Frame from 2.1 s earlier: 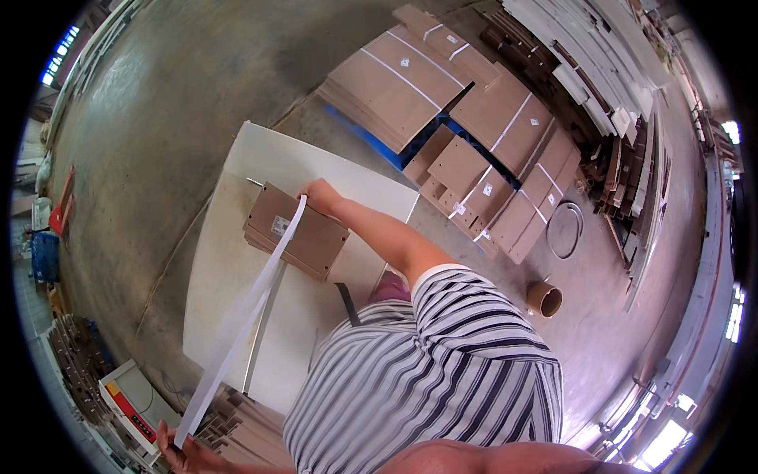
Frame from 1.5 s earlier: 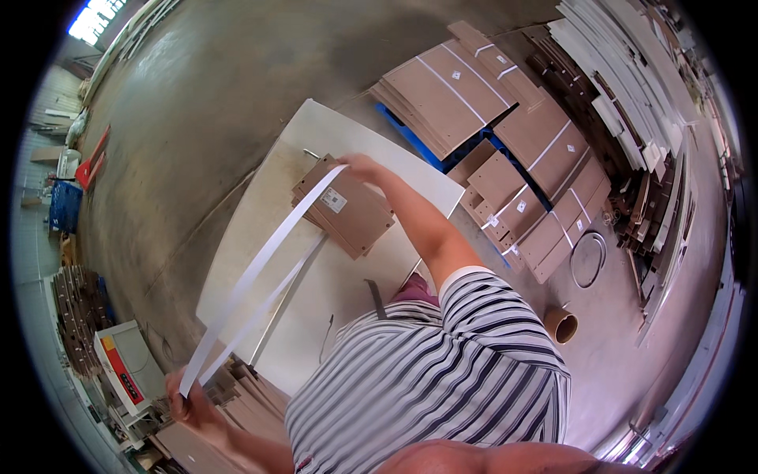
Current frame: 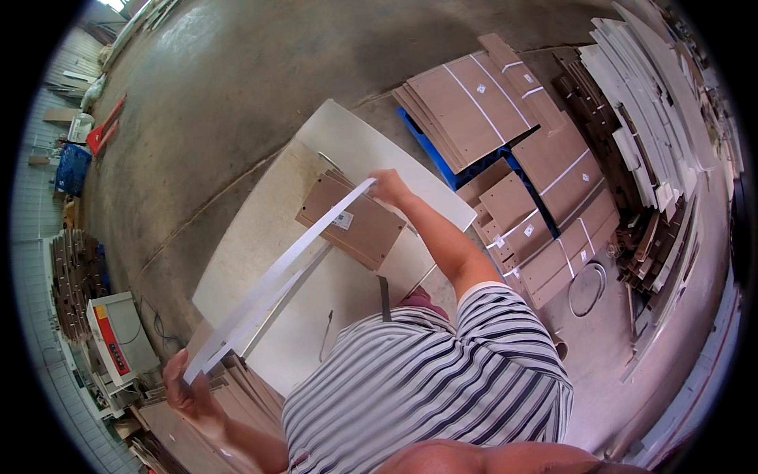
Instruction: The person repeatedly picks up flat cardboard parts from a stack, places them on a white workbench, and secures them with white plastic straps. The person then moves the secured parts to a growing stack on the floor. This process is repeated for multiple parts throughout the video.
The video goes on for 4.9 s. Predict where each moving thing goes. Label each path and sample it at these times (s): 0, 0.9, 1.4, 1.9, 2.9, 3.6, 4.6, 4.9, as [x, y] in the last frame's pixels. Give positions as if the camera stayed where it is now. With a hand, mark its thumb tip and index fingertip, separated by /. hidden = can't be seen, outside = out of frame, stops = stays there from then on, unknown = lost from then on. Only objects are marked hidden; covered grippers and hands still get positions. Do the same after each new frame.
white plastic strap: [272, 273] [274, 276] [290, 266] [278, 234] [278, 224] [342, 192] [342, 192] [340, 203]
left hand: [193, 374]/[179, 354] [201, 381]/[185, 364] [186, 373]/[176, 358] [179, 373]/[165, 358] [196, 361]/[185, 347] [310, 271]/[306, 251] [314, 329]/[317, 323] [325, 322]/[328, 314]
right hand: [374, 188]/[370, 185] [374, 183]/[371, 182] [380, 178]/[382, 176] [381, 168]/[388, 172] [378, 192]/[388, 194] [399, 224]/[414, 210] [370, 235]/[402, 228] [375, 238]/[403, 213]

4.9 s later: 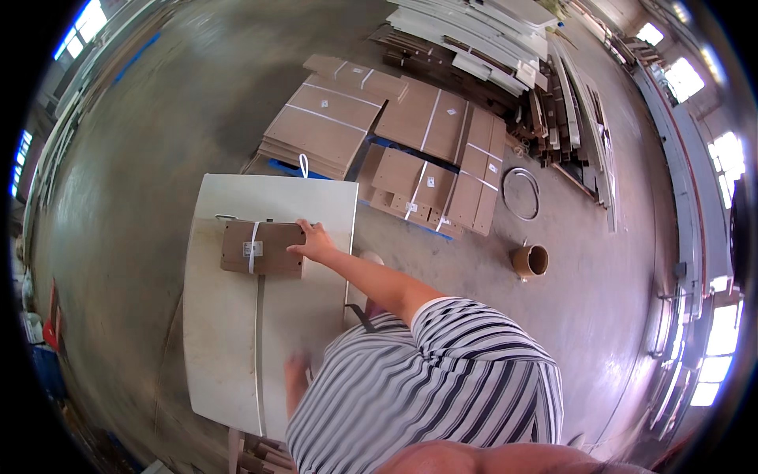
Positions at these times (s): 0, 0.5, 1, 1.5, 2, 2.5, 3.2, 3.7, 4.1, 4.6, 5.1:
short brown panel bundle: [263, 249] [262, 256] [263, 254] [273, 218] [377, 144] [367, 163] [365, 168] [384, 167] stops
white plastic strap: [253, 248] [254, 265] [254, 256] [271, 223] [376, 134] [366, 156] stops
left hand: [305, 355]/[304, 348] [277, 281]/[288, 281] [274, 283]/[288, 278] [277, 258]/[272, 259] [311, 232]/[295, 224] [306, 229]/[290, 229] [306, 233]/[291, 234] [316, 238]/[302, 223] [390, 351]/[365, 358] [400, 446]/[398, 454] outside
right hand: [291, 252]/[301, 221] [302, 250]/[303, 233] [294, 249]/[301, 232] [313, 238]/[307, 220] [386, 153]/[389, 159] [375, 177]/[384, 181] [371, 180]/[377, 165] [406, 222]/[410, 222] [402, 259]/[404, 254] [348, 352]/[348, 349] [342, 425]/[335, 418]

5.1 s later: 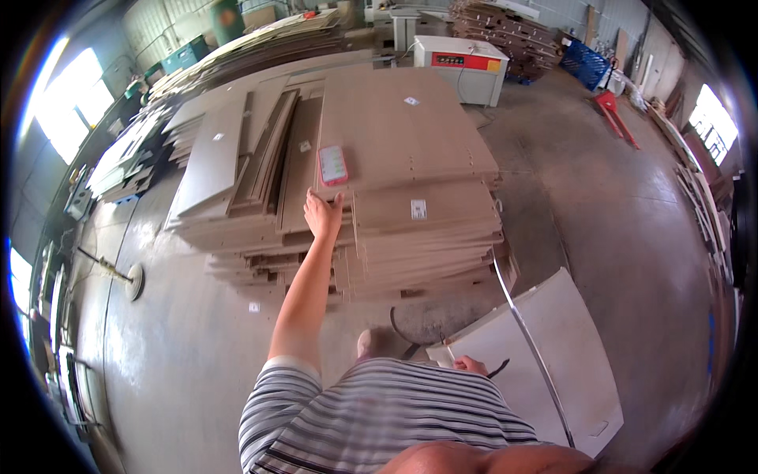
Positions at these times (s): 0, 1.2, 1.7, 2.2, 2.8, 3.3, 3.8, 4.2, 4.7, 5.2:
long brown panel bundle: [424, 207] [421, 215] [422, 253] [504, 368] [515, 364] [542, 388] [565, 444] [567, 445] [570, 450] [570, 450]
white plastic strap: [519, 320] [519, 320] [519, 320] [519, 320] [519, 320] [519, 320] [519, 320] [519, 320] [519, 320] [598, 272]
left hand: [342, 197]/[312, 188] [362, 217]/[365, 232] [352, 261]/[350, 249] [443, 338]/[458, 313] [446, 338]/[464, 319] [514, 336]/[518, 346] [542, 433]/[538, 435] [545, 436]/[541, 436] [517, 329]/[505, 316] [573, 329]/[584, 327]
right hand: [452, 366]/[456, 363] [487, 211]/[495, 223] [490, 277]/[486, 275] [521, 412]/[545, 393] [507, 384]/[527, 357] [533, 407]/[547, 393] [559, 455]/[565, 453] [545, 466]/[557, 469] outside [571, 455]/[580, 448]

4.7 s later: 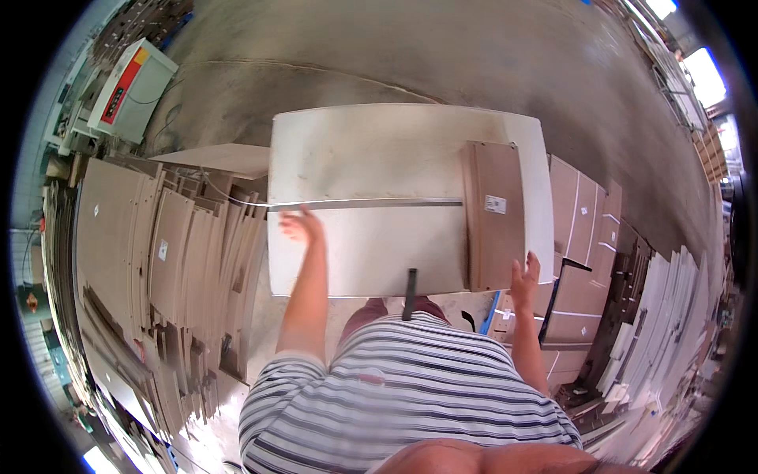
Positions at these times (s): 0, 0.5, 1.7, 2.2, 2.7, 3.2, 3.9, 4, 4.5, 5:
white plastic strap: [290, 205] [241, 113] [542, 198] [568, 196] [589, 217] [589, 217] [594, 221] [591, 216] [583, 210] [591, 219]
left hand: [305, 205]/[284, 214] [291, 175]/[296, 159] [421, 185]/[442, 155] [409, 187]/[421, 159] [438, 254]/[440, 246] [471, 276]/[473, 271] [466, 269]/[465, 278] [466, 261]/[463, 273] [466, 259]/[456, 267] [462, 258]/[449, 261]
right hand: [517, 263]/[531, 253] [481, 241]/[481, 225] [511, 196]/[510, 191] [516, 199]/[518, 194] [517, 267]/[510, 268] [507, 267]/[515, 267] [506, 271]/[506, 266] [507, 270]/[504, 269] [513, 262]/[505, 270] [505, 269]/[499, 275]

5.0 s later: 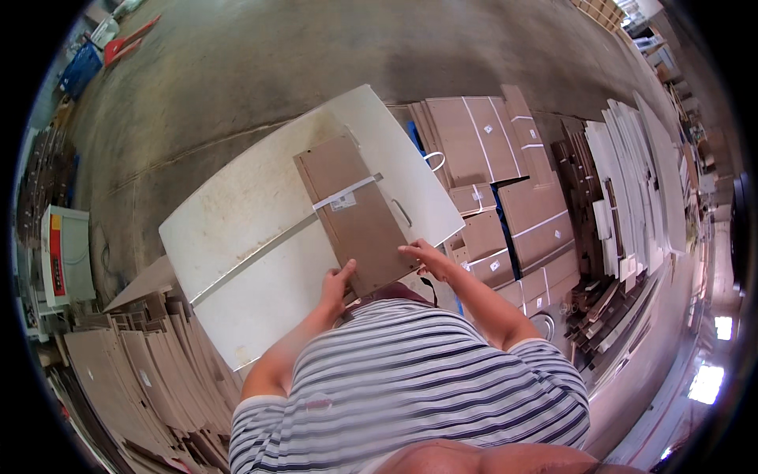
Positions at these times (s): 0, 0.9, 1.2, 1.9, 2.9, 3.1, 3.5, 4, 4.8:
long brown panel bundle: [354, 213] [488, 106] [487, 107] [451, 107] [426, 112] [439, 98] [456, 104] [453, 103] [448, 127]
white plastic strap: [346, 191] [532, 63] [513, 63] [466, 74] [434, 81] [439, 73] [457, 94] [451, 97] [445, 134]
left hand: [351, 262]/[349, 268] [420, 143]/[410, 139] [412, 150]/[408, 136] [405, 155]/[406, 149] [407, 155]/[408, 152] [406, 157]/[407, 152] [406, 154]/[407, 150] [405, 155]/[407, 152] [403, 275]/[394, 260]
right hand: [401, 248]/[405, 254] [490, 152]/[475, 152] [487, 145]/[484, 149] [461, 142]/[460, 146] [424, 148]/[431, 145] [435, 128]/[440, 128] [460, 131]/[473, 119] [443, 127]/[448, 134] [458, 260]/[460, 265]

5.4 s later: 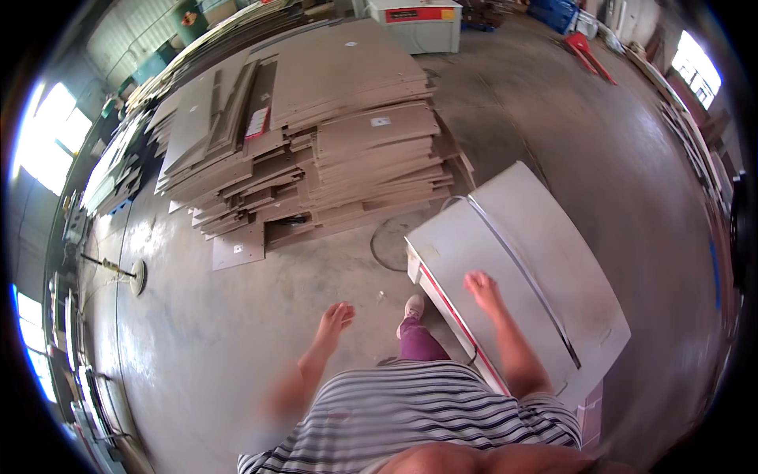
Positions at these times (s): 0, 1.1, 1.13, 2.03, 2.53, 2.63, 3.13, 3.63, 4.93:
long brown panel bundle: [377, 127] [371, 135] [369, 135] [383, 195] [483, 289] [488, 291] [500, 292] [568, 340] [576, 358]
white plastic strap: [497, 235] [497, 235] [497, 235] [497, 235] [497, 235] [497, 235] [497, 235] [497, 235] [600, 328]
left hand: [342, 305]/[348, 304] [326, 150]/[323, 170] [325, 150]/[322, 170] [322, 209]/[331, 194] [431, 256]/[448, 234] [431, 258]/[448, 236] [450, 245]/[460, 228] [446, 206]/[431, 201] [592, 276]/[612, 280]
right hand: [470, 276]/[470, 277] [417, 130]/[437, 137] [417, 131]/[436, 138] [438, 246]/[445, 234] [501, 345]/[532, 330] [507, 346]/[541, 330] [508, 317]/[528, 296] [562, 366]/[568, 367] [597, 361]/[599, 355]

